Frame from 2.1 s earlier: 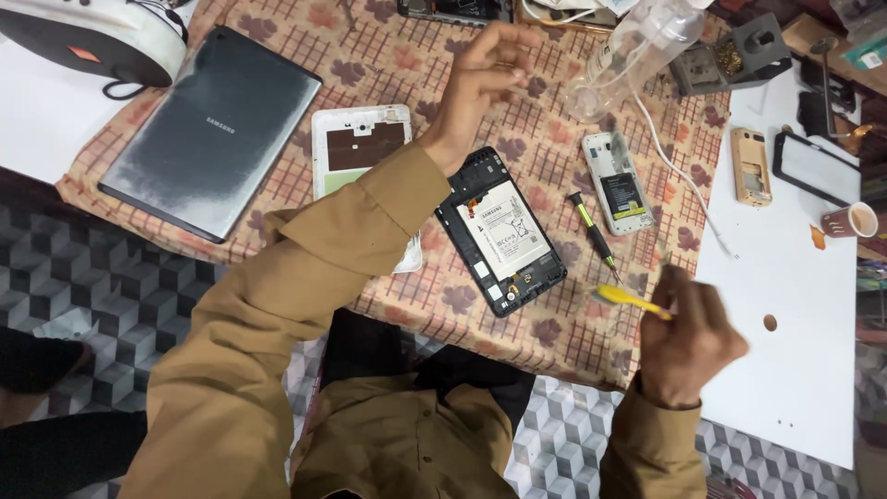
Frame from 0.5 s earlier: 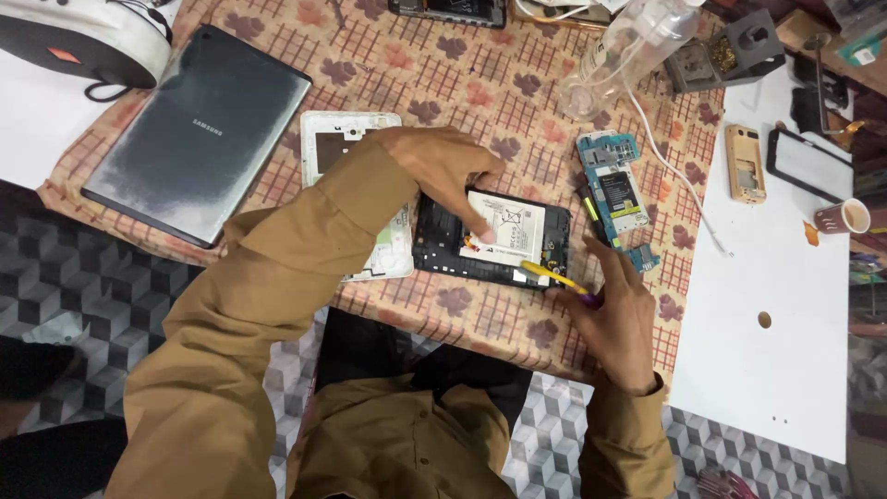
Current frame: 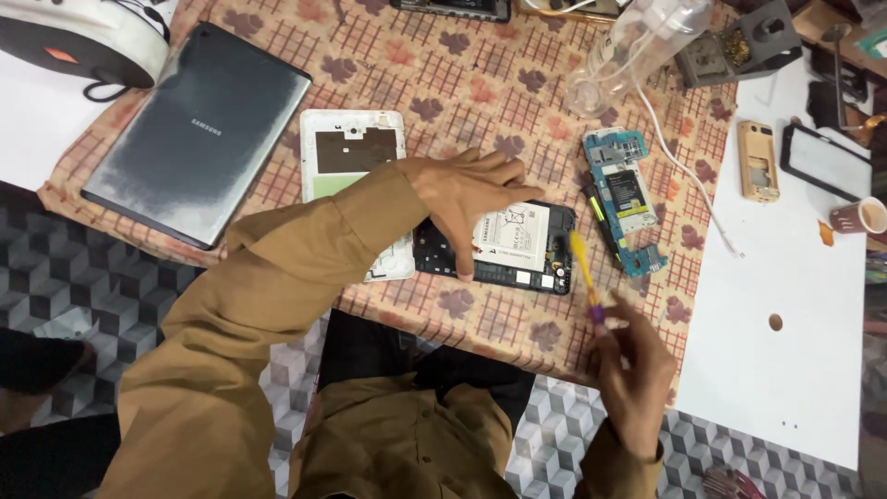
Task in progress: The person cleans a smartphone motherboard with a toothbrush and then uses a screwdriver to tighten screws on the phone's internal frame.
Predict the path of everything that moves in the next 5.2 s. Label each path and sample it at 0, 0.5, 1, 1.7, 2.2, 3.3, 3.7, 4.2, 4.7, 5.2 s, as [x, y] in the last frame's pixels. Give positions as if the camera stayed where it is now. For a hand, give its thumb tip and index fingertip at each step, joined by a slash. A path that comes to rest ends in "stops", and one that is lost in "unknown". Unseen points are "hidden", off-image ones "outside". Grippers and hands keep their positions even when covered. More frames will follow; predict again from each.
yellow and purple toothbrush: [595, 305] [567, 311] [563, 276] [562, 323] [562, 302] [563, 274] [561, 331] [561, 297] [579, 308] [564, 335]
left hand: [449, 281]/[533, 191] [452, 275]/[532, 195] [456, 281]/[531, 201] [457, 284]/[529, 199] [457, 280]/[530, 201] [457, 279]/[533, 202] [457, 277]/[533, 199] [458, 277]/[534, 198] [478, 287]/[569, 246] [478, 283]/[535, 265]
right hand: [608, 331]/[611, 295] [577, 344]/[575, 305] [572, 311]/[567, 273] [568, 359]/[573, 323] [568, 330]/[566, 298] [569, 313]/[568, 274] [568, 377]/[566, 336] [564, 337]/[569, 297] [576, 338]/[586, 305] [570, 369]/[578, 334]

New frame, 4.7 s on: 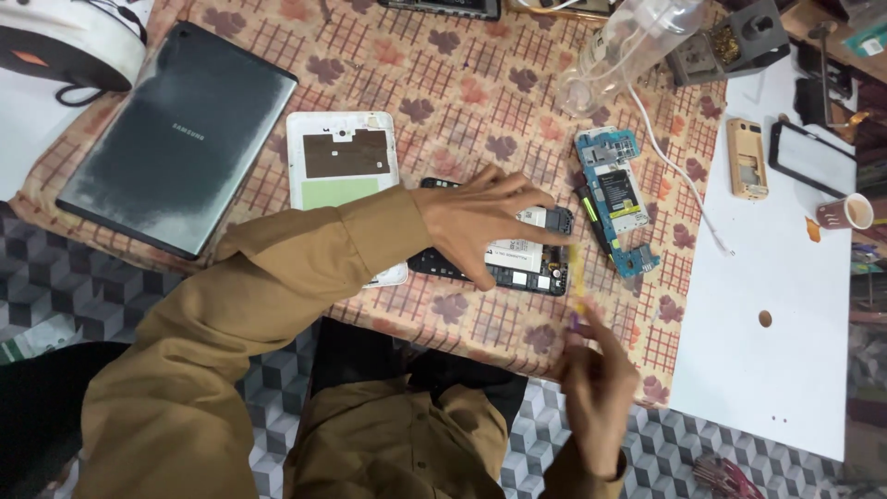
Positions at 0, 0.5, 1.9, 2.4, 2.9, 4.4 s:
yellow and purple toothbrush: [578, 310] [564, 337] [555, 282] [569, 343] [580, 266] [600, 225]
left hand: [477, 290]/[569, 249] [477, 286]/[535, 268] [477, 286]/[529, 263] [479, 289]/[550, 258] [478, 286]/[538, 202] [477, 288]/[575, 164]
right hand: [575, 340]/[584, 307] [569, 372]/[577, 337] [558, 326]/[550, 297] [575, 380]/[578, 340] [588, 302]/[582, 272] [638, 252]/[603, 223]

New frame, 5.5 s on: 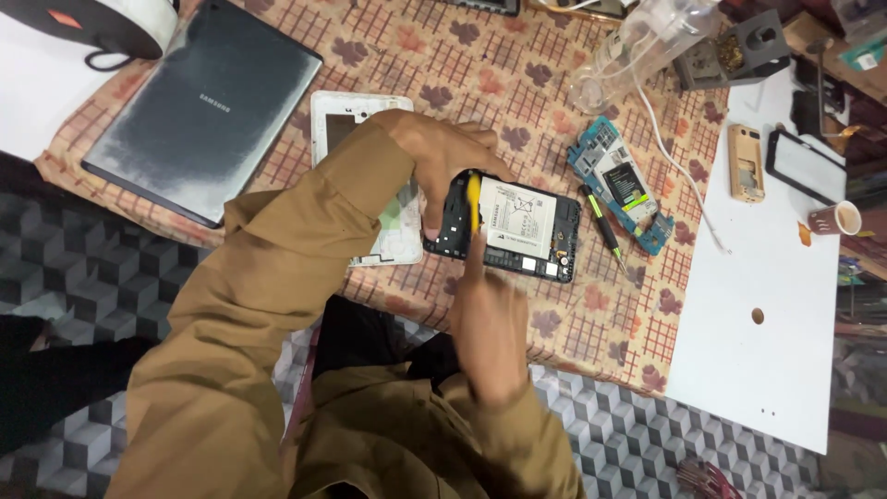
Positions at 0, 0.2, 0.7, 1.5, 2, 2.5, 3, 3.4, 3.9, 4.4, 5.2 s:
yellow and purple toothbrush: [475, 226] [461, 229] [465, 296] [483, 245] [487, 261] [638, 300] [605, 264] [640, 254] [667, 282] [655, 276] [686, 300]
black device frame with white battery: [502, 226] [499, 231] [501, 231] [508, 229] [513, 231] stops
left hand: [420, 235]/[503, 194] [418, 236]/[506, 168] [419, 224]/[512, 167] [422, 201]/[500, 171] [425, 210]/[507, 189] [443, 253]/[516, 193] [445, 267]/[524, 194] [439, 267]/[520, 190] [438, 261]/[548, 187] stops
right hand: [463, 285]/[487, 234] [460, 282]/[484, 224] [468, 349]/[468, 293] [420, 316]/[468, 244] [449, 329]/[460, 265] [591, 350]/[584, 297] [581, 298]/[545, 279] [603, 291]/[564, 272] [628, 314]/[602, 297] [607, 306]/[574, 282] [628, 335]/[617, 296]

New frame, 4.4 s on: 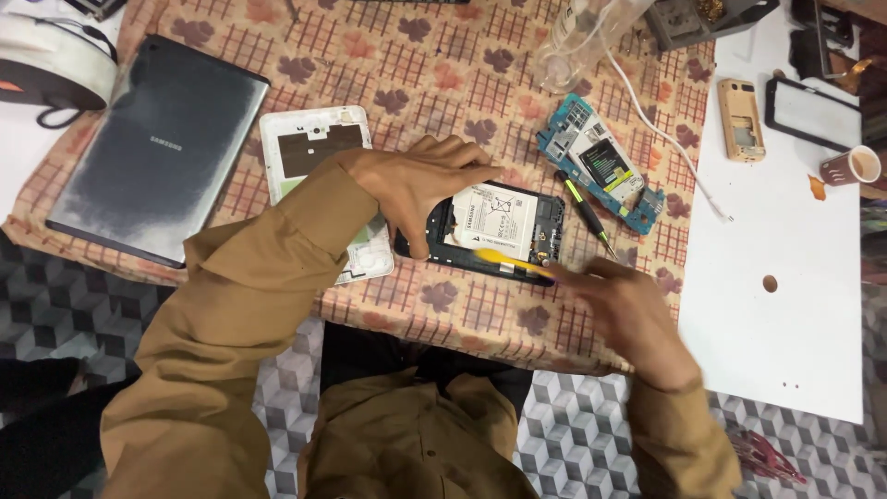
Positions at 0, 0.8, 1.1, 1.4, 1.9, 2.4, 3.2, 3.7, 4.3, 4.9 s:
yellow and purple toothbrush: [541, 272] [593, 290] [533, 272] [556, 276] [601, 260] [672, 214] stops
blue motherboard: [585, 166] [585, 166] [585, 166] [585, 166] [585, 166] [585, 166] [573, 164] [571, 159] [555, 157] [449, 243]
left hand: [406, 264]/[504, 171] [405, 260]/[507, 170] [406, 262]/[508, 170] [406, 259]/[508, 168] [407, 260]/[510, 164] [414, 265]/[517, 161] [479, 206]/[507, 145] [490, 131]/[494, 127] [491, 178]/[518, 75] [471, 163]/[497, 133]
right hand: [586, 289]/[546, 268] [612, 316]/[593, 278] [579, 295]/[541, 264] [592, 298]/[565, 269] [623, 294]/[602, 275] [690, 224]/[687, 203] [607, 214]/[615, 192] [607, 208]/[612, 180] [589, 209]/[591, 189] [505, 282]/[508, 265]

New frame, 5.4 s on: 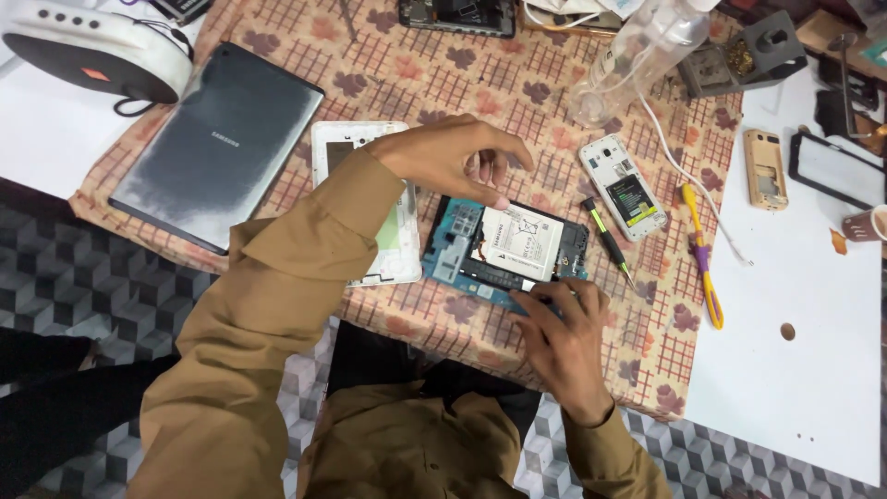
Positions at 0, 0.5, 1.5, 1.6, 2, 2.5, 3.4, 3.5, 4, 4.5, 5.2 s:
blue motherboard: [473, 269] [476, 260] [488, 270] [488, 270] [486, 275] [480, 263] [459, 209] [449, 220] [456, 238] [460, 241] [455, 250]
black device frame with white battery: [509, 248] [507, 245] [510, 245] [510, 245] [509, 248] [508, 242] [494, 234] [490, 235] [490, 233] [492, 238] [483, 240]
left hand: [499, 209]/[527, 171] [473, 236]/[512, 183] [453, 281]/[464, 218] [455, 284]/[460, 213] [462, 288]/[458, 216] [454, 263]/[464, 210] [439, 275]/[474, 246] [481, 289]/[502, 266] [510, 328]/[514, 296] [511, 332]/[515, 297] [490, 266]/[435, 202]
right hand: [513, 318]/[515, 294] [516, 302]/[531, 268] [551, 310]/[565, 278] [547, 307]/[566, 268] [545, 304]/[558, 268] [537, 309]/[552, 287] [516, 314]/[532, 287] [520, 312]/[533, 283] [532, 306]/[553, 271] [552, 306]/[557, 289] [552, 304]/[557, 284]

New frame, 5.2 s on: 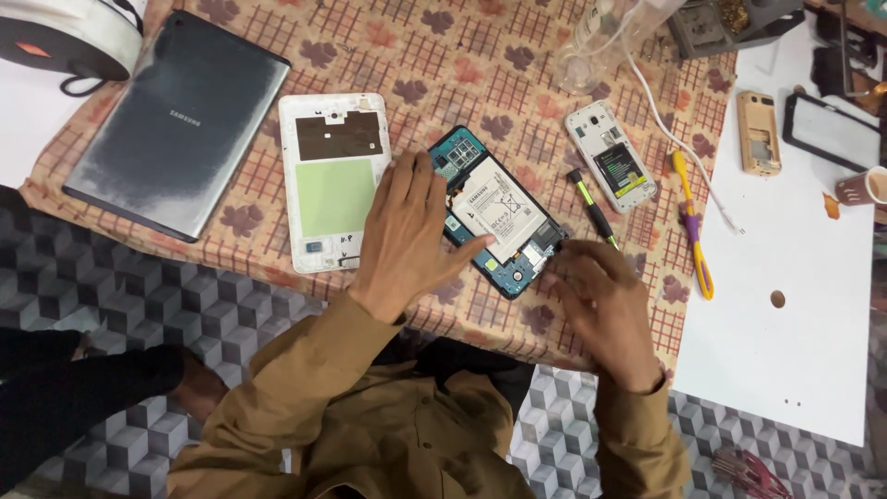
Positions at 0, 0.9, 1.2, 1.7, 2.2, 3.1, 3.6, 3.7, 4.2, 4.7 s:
blue motherboard: [453, 222] [469, 234] [469, 234] [472, 242] [472, 243] [474, 241] [475, 240] [474, 240] [473, 239] [471, 231]
green and black screwdriver: [595, 212] [598, 204] [643, 183] [640, 184] [641, 184] [647, 185] stops
left hand: [490, 240]/[433, 170] [508, 246]/[460, 151] [506, 246]/[463, 151] [507, 281]/[463, 158] [506, 281]/[464, 156] [510, 284]/[481, 153] [511, 280]/[485, 152] [510, 280]/[484, 154] [511, 281]/[502, 160] [508, 223]/[496, 142]
right hand: [555, 279]/[561, 259] [602, 222]/[604, 191] [636, 205]/[678, 139] [629, 198]/[701, 155] [632, 196]/[696, 164] [638, 194]/[706, 162] stops

